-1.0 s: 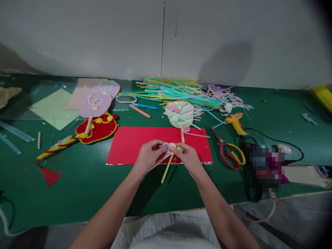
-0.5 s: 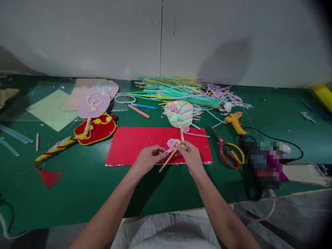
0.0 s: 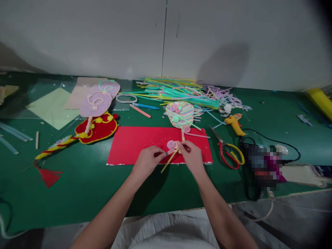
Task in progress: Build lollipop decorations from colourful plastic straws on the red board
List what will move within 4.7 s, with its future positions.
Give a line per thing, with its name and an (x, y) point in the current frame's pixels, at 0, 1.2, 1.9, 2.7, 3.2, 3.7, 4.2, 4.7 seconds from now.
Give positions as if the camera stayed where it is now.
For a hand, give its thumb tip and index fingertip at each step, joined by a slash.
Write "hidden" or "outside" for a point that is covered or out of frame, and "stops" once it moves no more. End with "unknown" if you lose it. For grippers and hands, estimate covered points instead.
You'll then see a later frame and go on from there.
purple spiral lollipop: (171, 145) (168, 144) (165, 149) stops
pink spiral lollipop: (187, 130) (187, 130) (187, 130) (187, 130) (187, 130) (187, 130) (166, 156) (164, 155)
left hand: (165, 153)/(166, 156) (169, 141)/(170, 141) (164, 146)/(166, 146) (164, 149)/(165, 149) (164, 150)/(165, 149) (157, 146)/(157, 144) (163, 154)/(163, 152) (162, 156)/(162, 155)
right hand: (180, 144)/(178, 146) (184, 146)/(182, 143) (177, 153)/(174, 150) (176, 155)/(172, 148) (189, 143)/(185, 139) (198, 136)/(195, 136) (181, 154)/(176, 155) (180, 151)/(175, 149)

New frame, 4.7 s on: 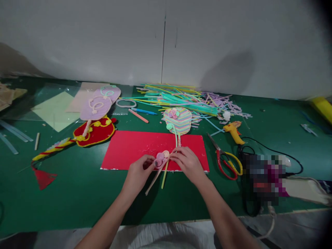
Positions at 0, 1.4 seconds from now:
pink spiral lollipop: (159, 162) (187, 144)
mint green spiral lollipop: (170, 127) (165, 135)
left hand: (156, 162)/(156, 161) (163, 137)/(163, 135)
right hand: (174, 158)/(170, 156) (204, 149)/(200, 148)

